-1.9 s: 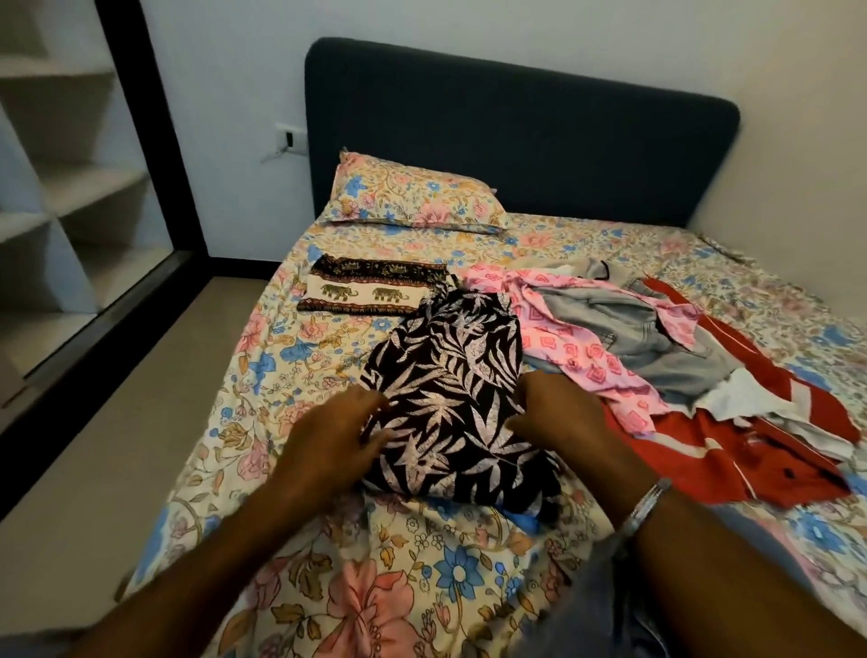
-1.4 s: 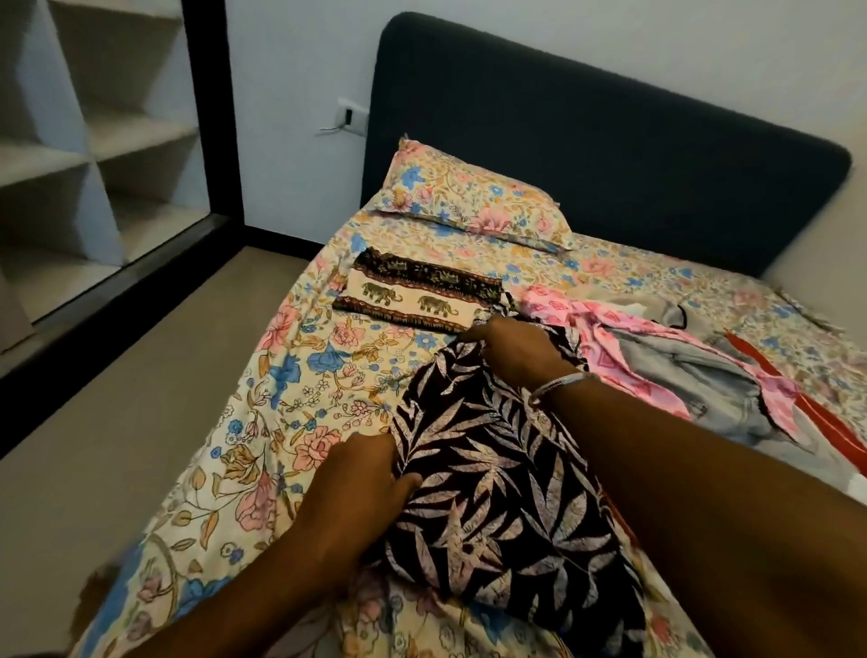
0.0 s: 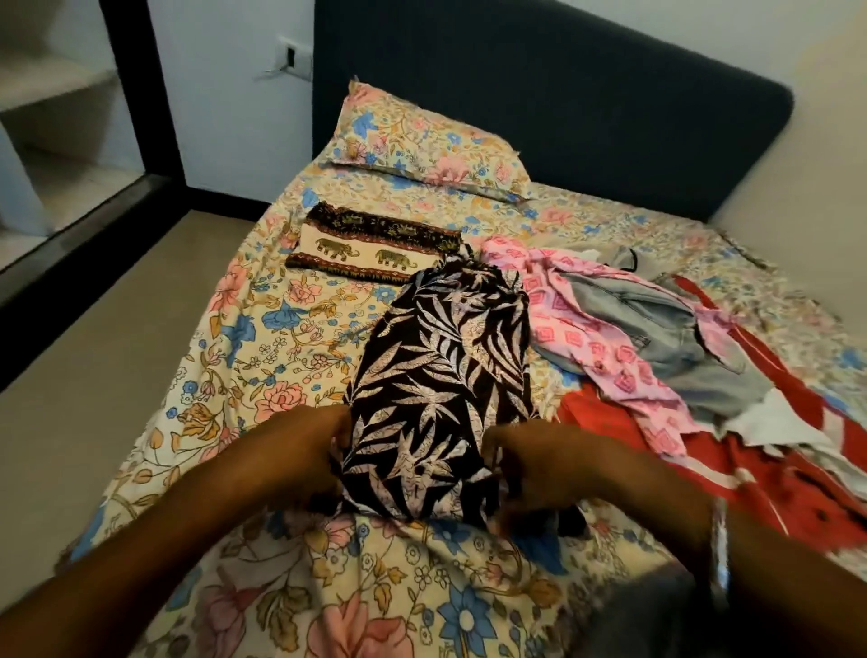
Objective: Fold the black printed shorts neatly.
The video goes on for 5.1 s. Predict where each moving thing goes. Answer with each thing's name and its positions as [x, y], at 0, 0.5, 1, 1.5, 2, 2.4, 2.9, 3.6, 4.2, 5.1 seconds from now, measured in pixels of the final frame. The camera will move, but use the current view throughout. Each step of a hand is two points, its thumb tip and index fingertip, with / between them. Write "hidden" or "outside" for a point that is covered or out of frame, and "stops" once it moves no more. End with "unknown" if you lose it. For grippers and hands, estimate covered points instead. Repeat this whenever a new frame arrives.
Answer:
black leaf-print shorts: [440, 396] [450, 372] [469, 288] [449, 296] [405, 416] [414, 487] [415, 536] [419, 522] [464, 396] [389, 223]
left hand: [342, 485]/[349, 444] [356, 511]/[381, 474] [337, 236]/[349, 238] outside [322, 218]/[329, 218] [295, 420]/[308, 406] outside [379, 529]/[309, 486] [374, 368]/[387, 397] [357, 185]/[346, 194]
right hand: [494, 525]/[486, 466] [507, 498]/[503, 471] [654, 286]/[634, 282] outside [513, 241]/[511, 242] [532, 399]/[535, 390] [580, 643]/[571, 621] [468, 494]/[475, 491] [525, 378]/[502, 365] [442, 201]/[438, 209]

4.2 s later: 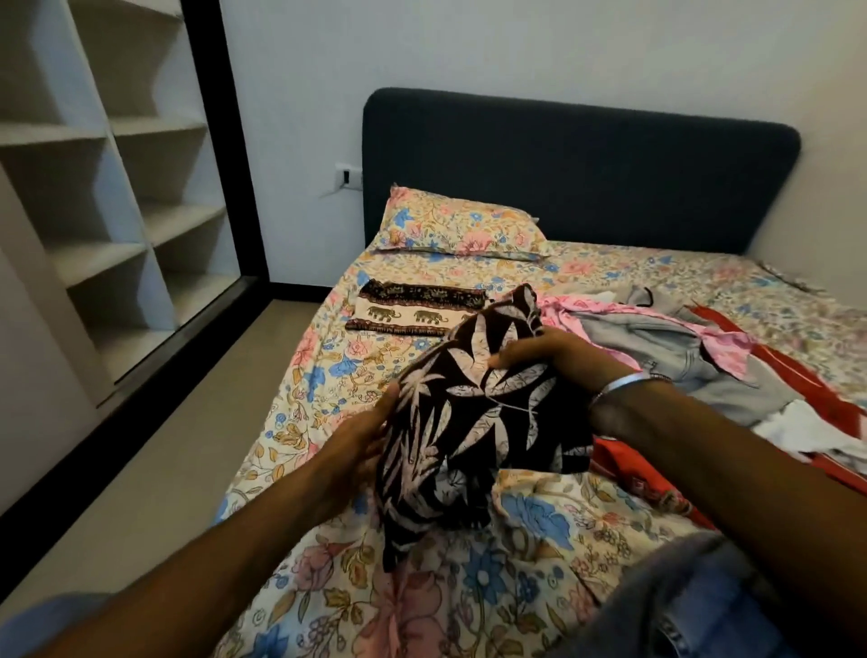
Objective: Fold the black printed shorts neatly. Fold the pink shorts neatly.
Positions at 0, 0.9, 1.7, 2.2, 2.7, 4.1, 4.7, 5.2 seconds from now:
black leaf-print shorts: [474, 407] [419, 287] [414, 305] [404, 307] stops
pink diamond-print shorts: [576, 315] [576, 315] [576, 315] [576, 315] [635, 309] [602, 341] [579, 302] [394, 255]
left hand: [397, 374]/[414, 407] [390, 264]/[385, 271] [400, 325]/[392, 306] [472, 349]/[457, 340] [526, 357]/[521, 349] unknown
right hand: [491, 371]/[479, 367] [454, 267]/[452, 274] [441, 331]/[454, 311] [553, 359]/[566, 344] [564, 358]/[584, 353] [463, 445]/[459, 434] [412, 385]/[428, 353] [449, 379]/[468, 389]

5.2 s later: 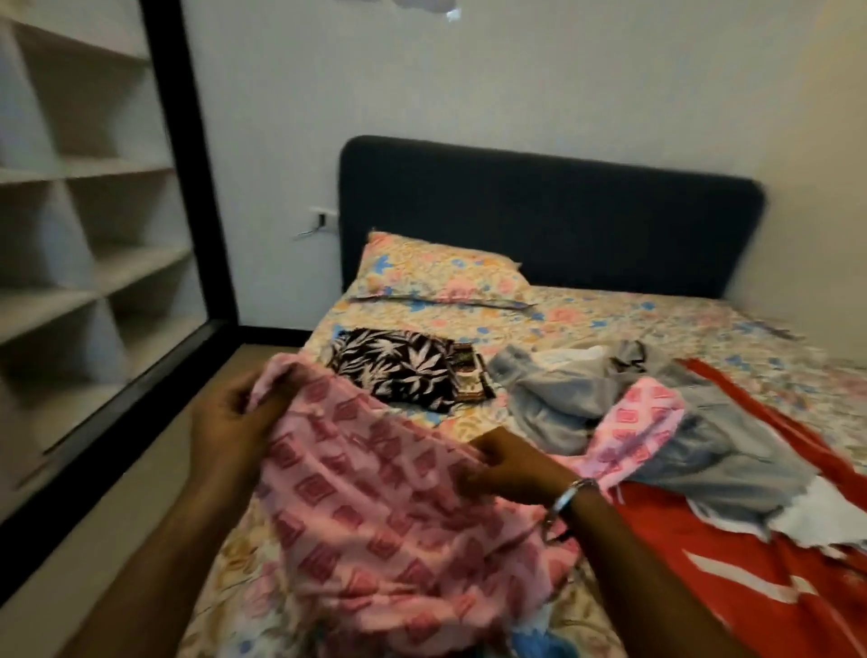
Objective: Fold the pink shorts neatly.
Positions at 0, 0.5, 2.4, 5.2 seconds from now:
pink diamond-print shorts: [406, 509] [450, 506] [470, 507] [466, 431]
left hand: [304, 373]/[309, 365] [346, 447]/[356, 438] [454, 462]/[444, 460] [406, 72]/[402, 116]
right hand: [453, 473]/[474, 480] [548, 354]/[524, 364] [456, 399]/[449, 400] [570, 61]/[568, 99]

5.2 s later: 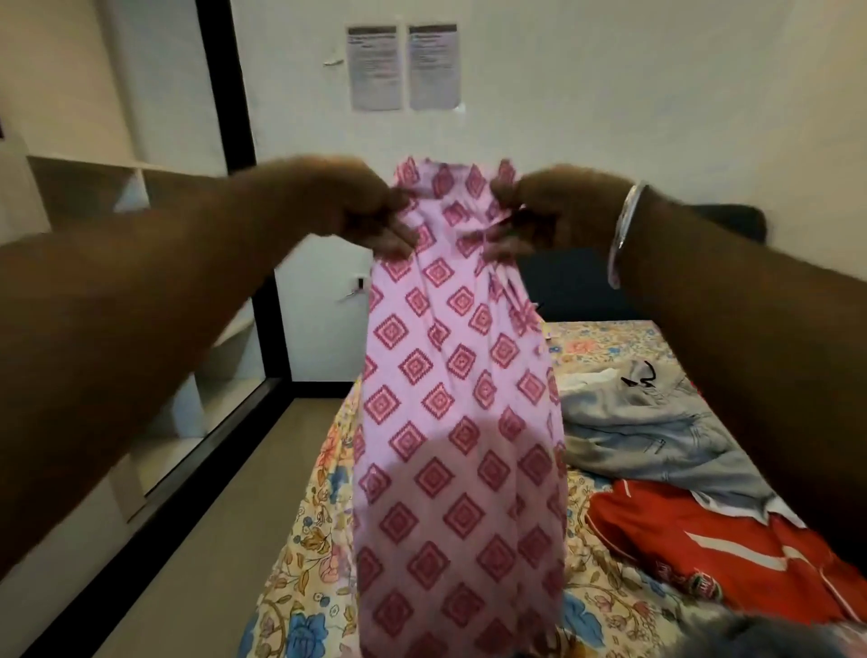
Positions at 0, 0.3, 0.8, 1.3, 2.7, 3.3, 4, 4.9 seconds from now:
pink diamond-print shorts: [458, 421] [460, 302] [458, 307] [456, 622] [446, 526] stops
left hand: [401, 200]/[400, 225] [425, 128]/[431, 140] [403, 251]/[413, 249] outside [412, 472]/[406, 475] [387, 577]/[359, 594] [358, 587]/[350, 594] [349, 551]/[348, 567]
right hand: [492, 188]/[491, 210] [512, 132]/[504, 145] [529, 254]/[513, 266] outside [496, 466]/[509, 465] [528, 588]/[538, 583] [554, 602]/[566, 608] [525, 566]/[545, 572]

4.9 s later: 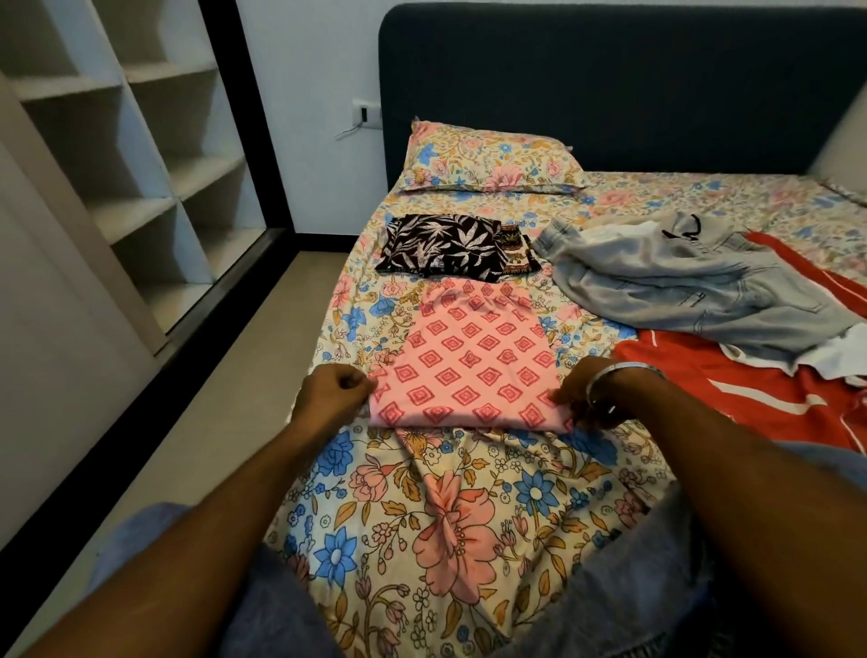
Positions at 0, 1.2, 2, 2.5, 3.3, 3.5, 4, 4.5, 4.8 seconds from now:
pink diamond-print shorts: [469, 364] [467, 367] [462, 354] [464, 358] [462, 360] [465, 341] [513, 225] [492, 379] [497, 414]
left hand: [373, 380]/[373, 393] [476, 328]/[466, 307] [485, 355]/[475, 327] [464, 396]/[448, 345] [420, 416]/[427, 391] [392, 394]/[404, 377] [400, 70]/[398, 64] [410, 285]/[405, 281] [409, 343]/[416, 334]
right hand: [548, 400]/[566, 407] [477, 327]/[480, 300] [480, 329]/[495, 297] [506, 355]/[538, 314] [499, 423]/[498, 386] [518, 394]/[518, 386] [614, 89]/[615, 84] [529, 281]/[533, 280] [542, 338]/[540, 334]

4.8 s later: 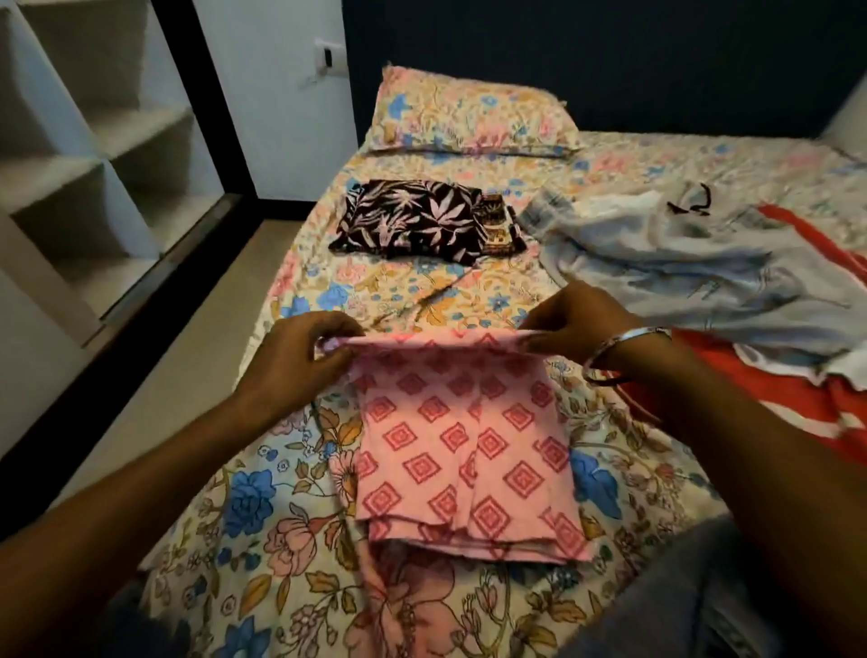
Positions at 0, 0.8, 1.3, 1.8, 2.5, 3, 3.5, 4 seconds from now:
pink diamond-print shorts: [463, 441] [463, 488] [459, 472] [430, 444] [440, 431] [418, 227] [421, 217] [431, 219]
left hand: [353, 350]/[362, 340] [412, 513]/[418, 463] [420, 402]/[414, 375] [371, 397]/[364, 392] [390, 453]/[388, 423] [376, 233]/[375, 229] [425, 213]/[421, 191] [424, 267]/[408, 232]
right hand: [521, 344]/[520, 337] [510, 419]/[529, 418] [477, 388]/[497, 390] [504, 379]/[501, 376] [500, 379]/[506, 384] [482, 214]/[483, 220] [436, 219]/[444, 208] [453, 271]/[477, 239]

